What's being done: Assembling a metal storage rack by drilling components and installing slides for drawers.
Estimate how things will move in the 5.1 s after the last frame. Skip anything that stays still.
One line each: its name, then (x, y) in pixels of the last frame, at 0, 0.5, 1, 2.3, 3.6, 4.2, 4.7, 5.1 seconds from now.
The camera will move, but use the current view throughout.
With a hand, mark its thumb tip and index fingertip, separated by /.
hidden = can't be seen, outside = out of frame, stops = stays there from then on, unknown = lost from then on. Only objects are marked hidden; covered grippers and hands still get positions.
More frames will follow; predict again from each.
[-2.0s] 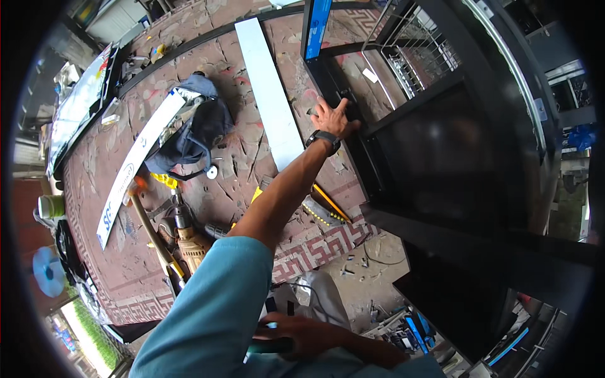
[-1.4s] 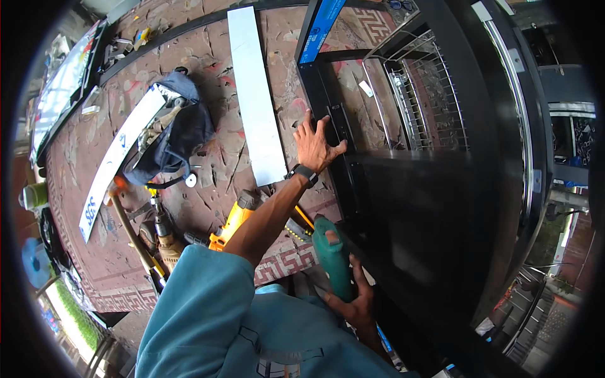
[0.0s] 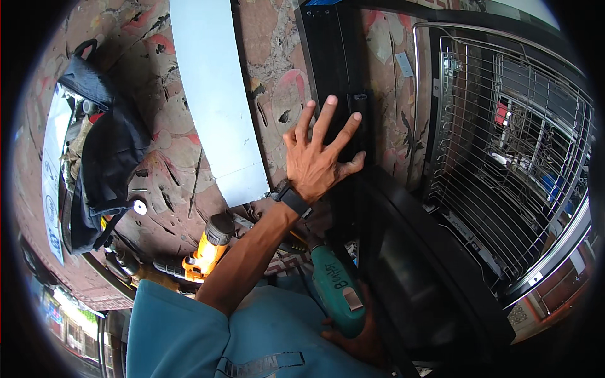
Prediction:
green corded drill: (337, 289) (336, 290) (335, 290) (339, 288) (432, 234) (425, 231) stops
left hand: (359, 156)/(360, 117) (357, 155)/(358, 131) (357, 154)/(356, 138) (358, 155)/(359, 136) (359, 149)/(360, 129) stops
right hand: (323, 334)/(362, 286) (322, 336)/(360, 286) (320, 335)/(360, 282) (324, 335)/(360, 281) (414, 263)/(470, 219) (416, 253)/(463, 215) stops

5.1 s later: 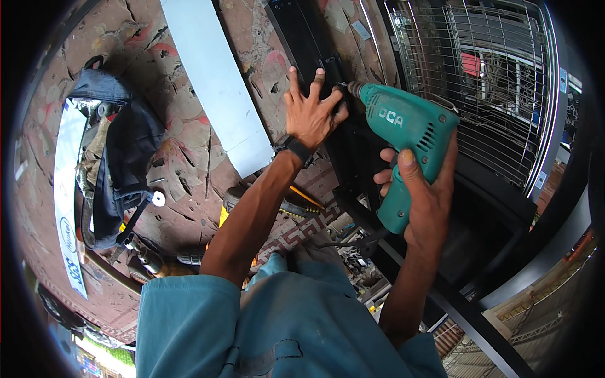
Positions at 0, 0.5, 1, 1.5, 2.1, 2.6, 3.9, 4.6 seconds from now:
green corded drill: (412, 134) (413, 117) (414, 116) (415, 117) (417, 115) (416, 118) (412, 120) (409, 122)
right hand: (404, 148)/(439, 124) (415, 115)/(425, 101) (416, 111)/(420, 103) (420, 108)/(420, 101) (423, 107)/(419, 101) (420, 112)/(419, 101) (412, 118)/(415, 105) (408, 122)/(417, 104)

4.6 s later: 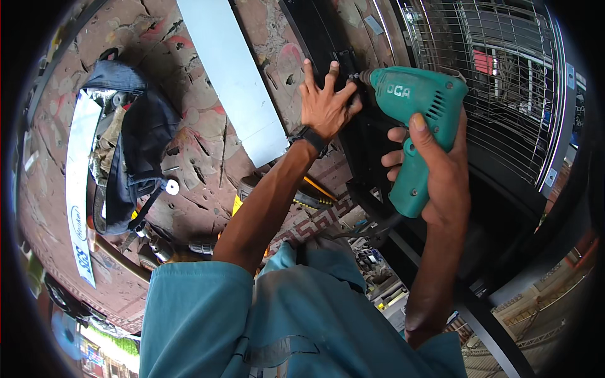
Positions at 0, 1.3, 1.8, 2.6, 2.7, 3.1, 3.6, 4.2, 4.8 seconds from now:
green corded drill: (421, 113) (413, 119) (210, 128) (183, 61) stops
yellow cordless drill: (237, 203) (237, 203) (237, 203) (237, 203) (237, 203) (237, 203) (239, 232) (224, 266) (224, 266)
left hand: (357, 101)/(353, 84) (360, 106)/(356, 85) (365, 102)/(360, 87) (349, 100)/(345, 87) (353, 92)/(347, 78) (361, 91)/(356, 76) (365, 90)/(359, 77) (364, 90)/(360, 79) (368, 91)/(364, 79)
right hand: (419, 113)/(429, 96) (400, 133)/(435, 99) (257, 205)/(203, 143) (299, 136)/(302, 120) (314, 203)/(312, 193) (286, 207)/(287, 199) (263, 230)/(258, 213) (225, 226)/(222, 224) (183, 229)/(184, 225)

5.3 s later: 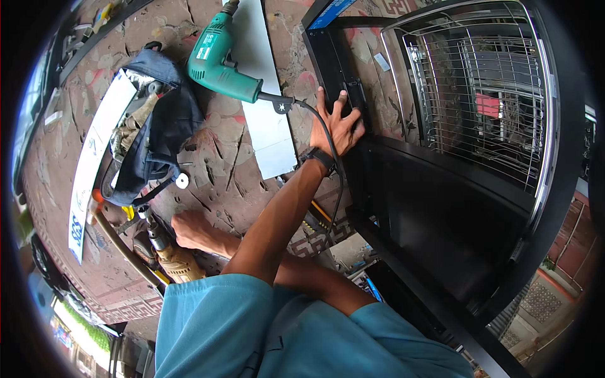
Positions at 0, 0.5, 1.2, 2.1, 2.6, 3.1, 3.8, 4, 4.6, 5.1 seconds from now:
yellow cordless drill: (216, 254) (216, 254) (227, 247) (303, 292) (391, 280) (420, 182) (420, 170) (419, 167) (419, 174) (413, 164)
left hand: (361, 125)/(357, 112) (359, 126)/(356, 110) (368, 122)/(366, 108) (358, 121)/(356, 107) (358, 125)/(354, 107) (356, 135)/(356, 121) stops
right hand: (182, 228)/(186, 228) (180, 232)/(184, 232) (244, 269)/(225, 250) (316, 292)/(313, 267) (357, 288)/(369, 254) (378, 216)/(392, 189) (383, 197)/(399, 172) (386, 191)/(392, 175) (384, 196)/(398, 173) (378, 191)/(389, 174)

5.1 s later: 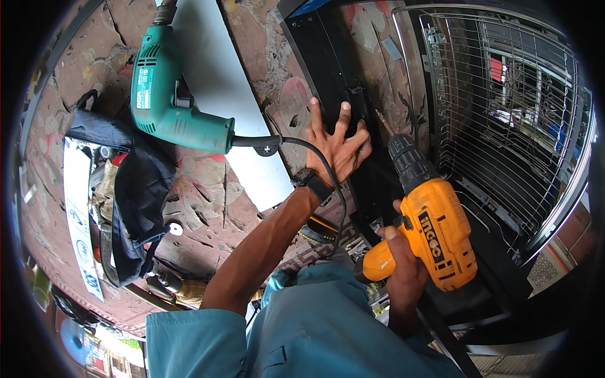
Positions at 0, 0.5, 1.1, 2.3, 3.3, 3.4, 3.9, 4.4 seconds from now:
yellow cordless drill: (432, 232) (426, 222) (424, 209) (453, 167) (448, 174) (447, 174) (450, 166) (448, 172)
left hand: (365, 142)/(365, 125) (361, 142)/(363, 131) (365, 143)/(365, 131) (364, 153)/(366, 149) (362, 162)/(369, 155) stops
right hand: (389, 235)/(401, 210) (383, 232)/(389, 210) (382, 218)/(395, 193) (430, 166)/(426, 159) (418, 189)/(420, 175) (417, 190)/(419, 177) (419, 182)/(421, 168) (414, 185)/(420, 174)

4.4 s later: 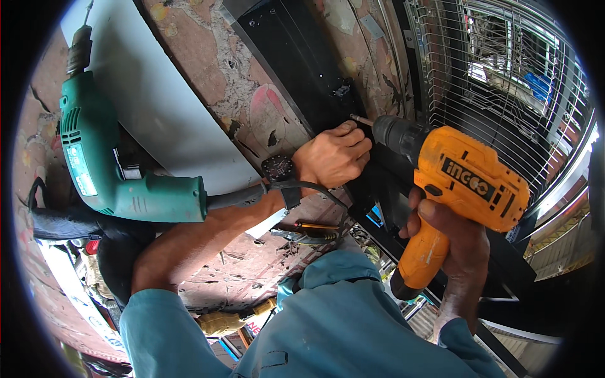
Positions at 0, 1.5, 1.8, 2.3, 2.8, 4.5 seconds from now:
yellow cordless drill: (459, 183) (257, 288) (261, 291) stops
black metal drawer: (509, 269) (509, 269) (509, 269) (509, 269) (438, 244) (446, 183)
left hand: (354, 164)/(361, 154) (329, 128)/(354, 98) (271, 156)/(287, 124) (254, 195)/(244, 185) (364, 196)/(364, 183) (367, 175)/(380, 168)
right hand: (425, 203)/(425, 180) (256, 273)/(236, 286) (298, 277)/(296, 261) (454, 310)/(463, 300) (449, 276)/(480, 262) (462, 269)/(486, 255)

